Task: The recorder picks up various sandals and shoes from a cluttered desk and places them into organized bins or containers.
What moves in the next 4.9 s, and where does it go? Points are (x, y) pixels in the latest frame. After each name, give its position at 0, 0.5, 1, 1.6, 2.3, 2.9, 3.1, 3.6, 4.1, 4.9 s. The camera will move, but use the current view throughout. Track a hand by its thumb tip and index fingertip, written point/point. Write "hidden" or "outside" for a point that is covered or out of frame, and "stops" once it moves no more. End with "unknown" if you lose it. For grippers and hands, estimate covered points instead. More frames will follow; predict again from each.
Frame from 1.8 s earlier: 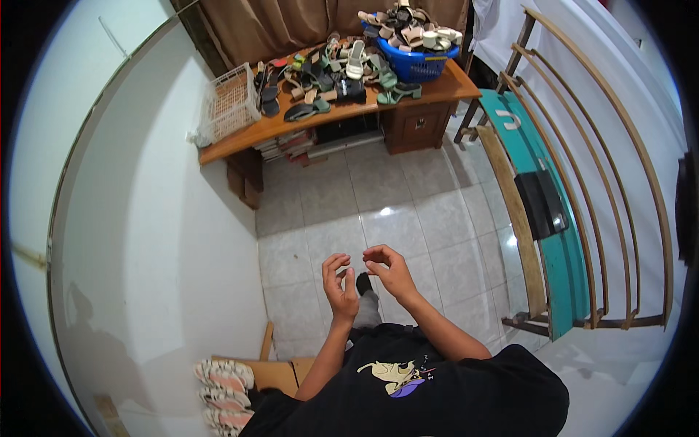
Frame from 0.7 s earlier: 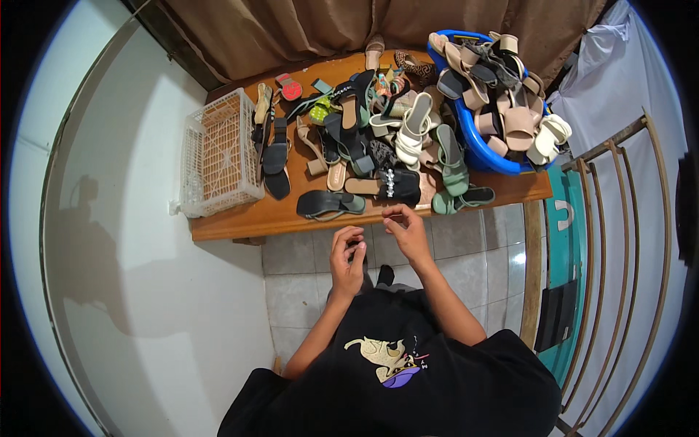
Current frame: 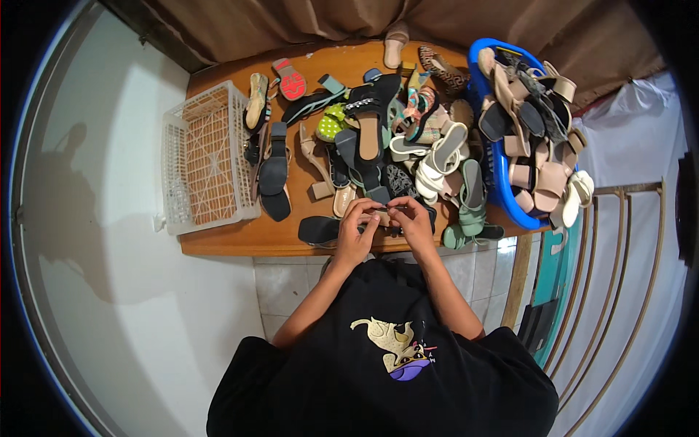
black rhinestone slide sandal: (368, 122) (367, 128) (337, 143) (341, 130) (304, 129) (282, 132) stops
black rhinestone slide sandal: (402, 222) (402, 222) (402, 222) (402, 222) (402, 222) (402, 222) (402, 222) (402, 222) (390, 222) (371, 184)
tan slide sandal with gold buckle: hidden hidden hidden hidden (371, 155) (375, 153) (373, 155) (363, 193) (364, 188) (334, 162)
green block-heel sandal with black sole: (357, 164) (357, 164) (357, 156) (358, 165) (311, 187) (288, 181) stops
lime green polka-dot wedge sandal: (332, 122) (332, 122) (332, 122) (332, 122) (332, 122) (333, 99) (331, 100) (336, 105) stops
left hand: (378, 216)/(379, 207) (361, 200)/(361, 193) (343, 161)/(329, 150) (359, 154)/(344, 140) (322, 158)/(292, 131) (339, 135)/(332, 110) (341, 135)/(334, 112) (351, 156)/(344, 138) (355, 164)/(357, 150) (356, 195)/(357, 183)
right hand: (392, 210)/(390, 205) (379, 159)/(383, 157) (347, 188)/(354, 175) (358, 161)/(387, 136) (384, 152)/(392, 135) (364, 179)/(377, 161) (362, 166)/(377, 150) (340, 201)/(340, 190) (401, 211)/(411, 193) (400, 177)/(399, 166)

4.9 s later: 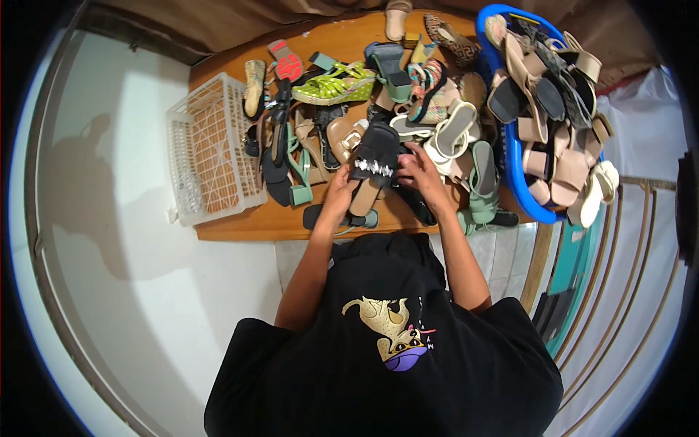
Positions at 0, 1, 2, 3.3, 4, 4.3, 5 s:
black rhinestone slide sandal: (281, 118) (291, 120) (336, 142) (300, 138) (295, 136) (283, 146) (361, 166)
black rhinestone slide sandal: (374, 167) (341, 151) (393, 142) (346, 166) (321, 178) (328, 180) (325, 121)
left hand: (359, 178)/(361, 165) (296, 143)/(294, 139) (351, 162)/(346, 142) (263, 133)/(305, 113) (263, 137)/(314, 110) (248, 143)/(273, 112) (325, 125)/(355, 124)
right hand: (403, 160)/(405, 147) (358, 154)/(360, 139) (388, 152)/(424, 118) (380, 178)/(402, 144) (378, 194)/(372, 135) (372, 169)/(366, 145) (365, 189)/(346, 168)

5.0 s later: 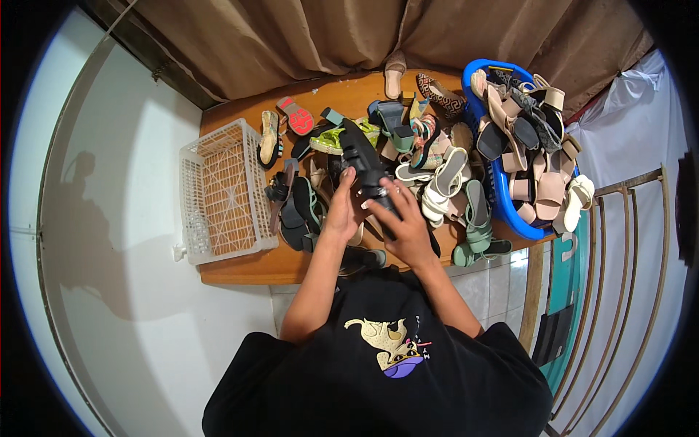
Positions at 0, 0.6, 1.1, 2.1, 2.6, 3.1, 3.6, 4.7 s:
black rhinestone slide sandal: (380, 202) (416, 192) (409, 188) outside outside outside outside outside
black rhinestone slide sandal: (362, 158) (362, 174) (384, 247) outside outside outside outside outside
left hand: (348, 168)/(371, 169) (370, 186)/(378, 178) (332, 241)/(369, 225) outside outside outside outside outside
right hand: (381, 224)/(369, 203) (424, 209)/(423, 198) (430, 164)/(412, 159) outside outside outside outside outside

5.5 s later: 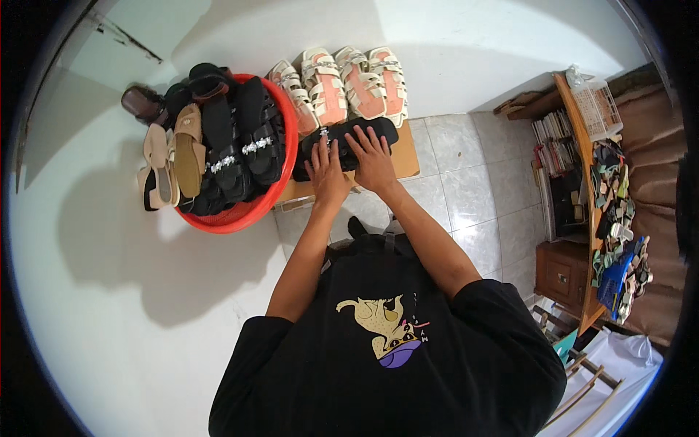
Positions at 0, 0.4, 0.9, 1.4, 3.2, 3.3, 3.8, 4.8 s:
tan slide sandal with gold buckle: hidden hidden (617, 203) (617, 203) (617, 195) (620, 196) (623, 195) (637, 214)
tan slide sandal with gold buckle: hidden hidden hidden hidden (624, 244) (624, 244) (624, 244) (608, 249)
left hand: (342, 172)/(335, 141) (387, 175)/(390, 149) (527, 224)/(535, 209) (565, 228)/(565, 229) (604, 192)/(598, 192) (609, 192)/(601, 191) (618, 183)/(616, 197) (632, 201)/(630, 212)
right hand: (360, 164)/(349, 134) (408, 175)/(417, 151) (534, 232)/(541, 223) (552, 255)/(555, 252) (601, 197)/(607, 200) (608, 198)/(612, 202) (615, 199)/(620, 200) (610, 240)/(608, 240)

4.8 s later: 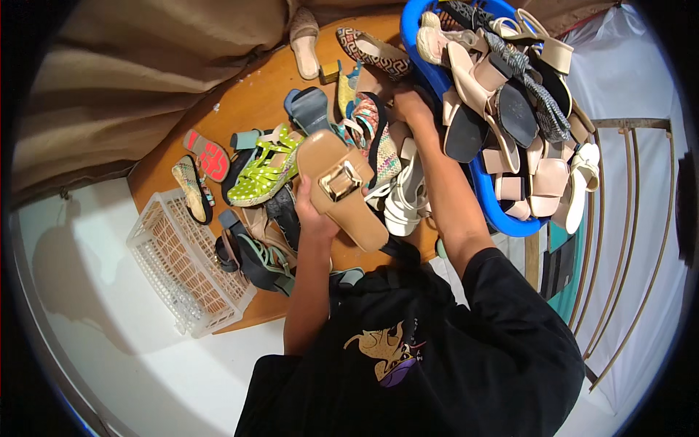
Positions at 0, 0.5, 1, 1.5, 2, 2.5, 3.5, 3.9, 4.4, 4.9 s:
tan slide sandal with gold buckle: (341, 191) (347, 189) (294, 246) (285, 272) (273, 261) (272, 262) (268, 268) (259, 270) (252, 263) (256, 271)
tan slide sandal with gold buckle: (413, 101) (416, 105) (367, 106) (355, 231) (305, 293) (308, 287) (307, 284) (316, 274) (307, 286) (310, 286)
left hand: (300, 175)/(333, 155) (303, 173)/(332, 157) (246, 235)/(276, 203) (238, 258)/(252, 233) (224, 259)/(230, 226) (224, 258)/(236, 223) (222, 259)/(238, 225) (212, 265)/(218, 234) (213, 262)/(231, 224) (211, 267)/(229, 229)
right hand: (396, 105)/(393, 100) (387, 109)/(385, 106) (371, 134)/(363, 119) (398, 260)/(397, 244) (349, 320)/(334, 283) (352, 322)/(342, 266) (355, 319)/(340, 268) (358, 315)/(349, 261) (351, 322)/(342, 272) (348, 320)/(336, 272)

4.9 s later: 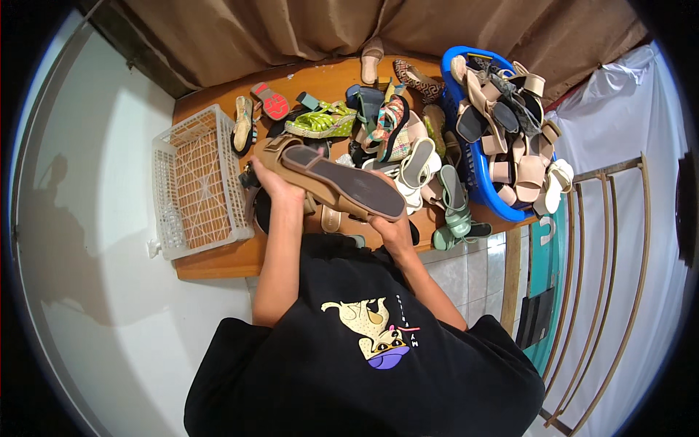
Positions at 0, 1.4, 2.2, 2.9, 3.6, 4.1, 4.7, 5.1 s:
tan slide sandal with gold buckle: (294, 169) (300, 153) (298, 157) (300, 157) (300, 156) (301, 158) stops
tan slide sandal with gold buckle: (344, 182) (363, 178) (365, 183) (366, 184) (365, 185) (366, 186) (374, 186) (375, 178)
left hand: (250, 159)/(282, 137) (256, 143)/(288, 122) (255, 139)/(287, 122) (257, 140)/(278, 118) (257, 133)/(284, 120) (261, 137)/(284, 124) (264, 146)/(282, 129) (272, 154)/(290, 137)
right hand: (369, 218)/(369, 177) (407, 201)/(406, 170) (429, 196)/(411, 170) (427, 193)/(410, 172) (411, 197)/(406, 176) (418, 200)/(406, 172) (426, 178)/(393, 160) (391, 182)/(398, 148)

